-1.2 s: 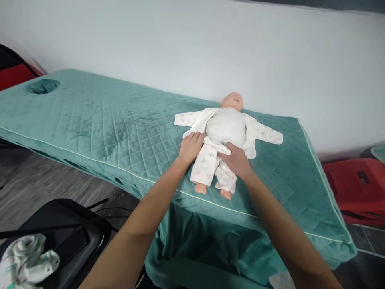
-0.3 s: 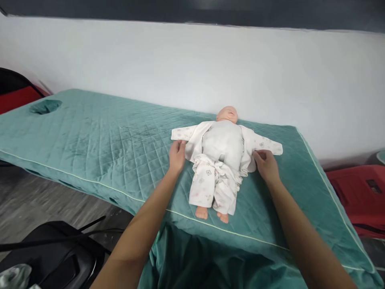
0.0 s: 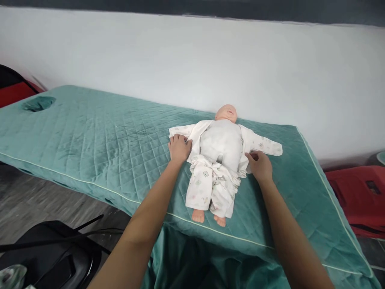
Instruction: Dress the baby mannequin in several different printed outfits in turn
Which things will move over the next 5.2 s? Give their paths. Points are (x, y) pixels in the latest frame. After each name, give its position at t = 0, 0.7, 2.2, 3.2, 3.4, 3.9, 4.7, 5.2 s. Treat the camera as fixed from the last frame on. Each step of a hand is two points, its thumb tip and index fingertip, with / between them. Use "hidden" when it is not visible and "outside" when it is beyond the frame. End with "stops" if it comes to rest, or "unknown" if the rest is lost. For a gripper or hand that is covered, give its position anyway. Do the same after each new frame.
white printed baby pants: (212, 186) (212, 186) (212, 187) (212, 187) (212, 187) (214, 182) (217, 181) (217, 178)
left hand: (190, 140)/(187, 141) (172, 136)/(171, 138) (201, 164)/(202, 161) (203, 168)/(201, 166) (202, 165)/(199, 164) (202, 162)/(199, 161) (210, 164)/(210, 158) (209, 150)/(208, 148)
right hand: (246, 152)/(250, 155) (278, 155)/(279, 156) (229, 176)/(231, 175) (232, 178)/(235, 178) (230, 180)/(235, 180) (237, 156)/(241, 163) (232, 152)/(238, 157) (234, 153)/(239, 157)

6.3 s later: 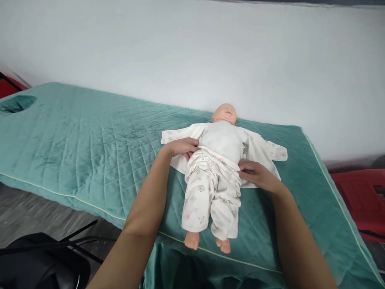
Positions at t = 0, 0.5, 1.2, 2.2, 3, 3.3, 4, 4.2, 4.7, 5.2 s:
white printed baby pants: (212, 189) (213, 189) (216, 187) (216, 188) (220, 188) (221, 188) (223, 189) (223, 189) (221, 187) (220, 187)
left hand: (203, 154)/(200, 154) (201, 153)/(198, 156) (200, 150)/(197, 153) (198, 154)/(198, 153) (201, 156)/(202, 151) (201, 157)/(201, 152) (204, 154)/(208, 148) (206, 154)/(209, 149) (203, 152)/(208, 152) (198, 154)/(199, 154)
right hand: (237, 173)/(243, 178) (238, 171)/(241, 174) (240, 159)/(242, 158) (241, 162)/(238, 161) (240, 161)/(236, 154) (238, 160)/(236, 154) (242, 159)/(238, 150) (242, 160)/(238, 150) (242, 160)/(239, 151) (242, 160)/(241, 156)

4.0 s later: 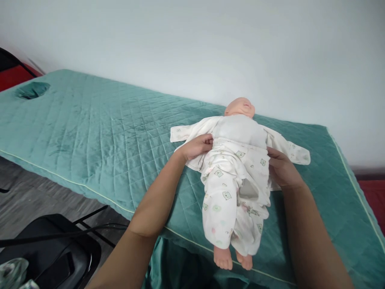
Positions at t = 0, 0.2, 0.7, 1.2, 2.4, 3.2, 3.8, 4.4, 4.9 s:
white printed baby pants: (236, 190) (236, 190) (234, 188) (232, 188) (230, 191) (230, 179) (231, 181) (230, 177) (229, 175)
left hand: (217, 152)/(221, 146) (219, 151)/(222, 146) (216, 150)/(221, 149) (210, 151)/(211, 151) (224, 149)/(225, 146) (223, 127)/(218, 130) (222, 132)/(218, 135) (221, 118)/(219, 121) (221, 122)/(227, 116)
right hand: (259, 160)/(255, 149) (259, 161)/(255, 149) (259, 161)/(255, 150) (259, 160)/(257, 156) (250, 161)/(257, 158) (249, 135)/(252, 144) (251, 139)/(252, 143) (253, 126)/(251, 134) (250, 130)/(243, 122)

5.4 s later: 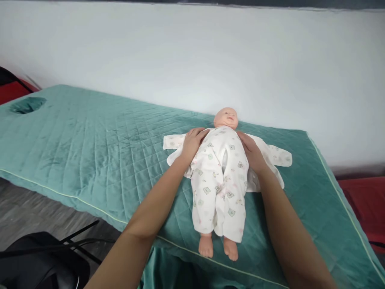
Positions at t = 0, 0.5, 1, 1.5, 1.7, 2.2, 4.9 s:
left hand: (204, 137)/(209, 131) (200, 145)/(204, 141) (200, 150)/(205, 149) (199, 152)/(205, 150) (199, 153)/(205, 150) (204, 155)/(208, 150) (211, 150)/(213, 150)
right hand: (240, 141)/(234, 134) (244, 152)/(245, 154) (244, 153)/(244, 156) (242, 153)/(243, 156) (242, 152)/(243, 156) (239, 162)/(239, 157) (235, 157)/(237, 152)

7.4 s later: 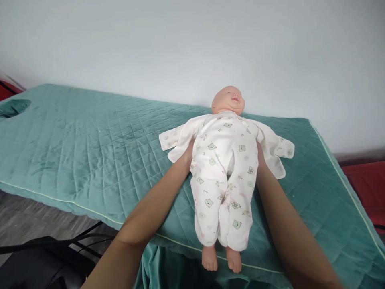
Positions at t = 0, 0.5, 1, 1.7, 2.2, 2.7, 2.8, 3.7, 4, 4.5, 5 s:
white printed baby pants: (224, 177) (222, 174) (224, 173) (222, 172) (222, 175) (222, 174) (222, 174) (225, 180) (225, 179) (225, 186) (225, 189)
right hand: (239, 141)/(238, 141) (241, 140)/(238, 139) (248, 139)/(244, 136) (249, 137)/(239, 139) (238, 121)/(240, 125) (243, 121)/(247, 127) (242, 121)/(244, 123) (237, 214)/(235, 202) (220, 230)/(218, 223) (219, 230)/(212, 225) (240, 239)/(230, 230)

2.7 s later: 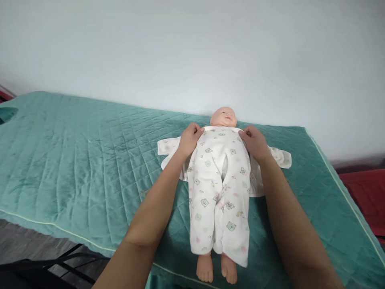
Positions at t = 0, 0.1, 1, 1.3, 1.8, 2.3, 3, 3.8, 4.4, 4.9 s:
white printed baby pants: (219, 189) (219, 188) (221, 201) (221, 200) (221, 211) (222, 214) (223, 196) (223, 209) (222, 204) (222, 208)
left hand: (203, 129)/(199, 133) (203, 129)/(201, 133) (193, 246)/(198, 236) (199, 254)/(205, 245) (198, 275)/(203, 272) (192, 281)/(197, 272) (223, 254)/(227, 247) (187, 277)/(194, 269) (191, 274)/(196, 276) (185, 273)/(189, 272)
right hand: (239, 132)/(244, 138) (239, 132)/(241, 133) (235, 241)/(233, 227) (218, 258)/(214, 249) (216, 261)/(208, 254) (240, 273)/(228, 262) (247, 262)/(242, 261) outside/(247, 288) (212, 269)/(205, 257) (218, 285)/(208, 284)

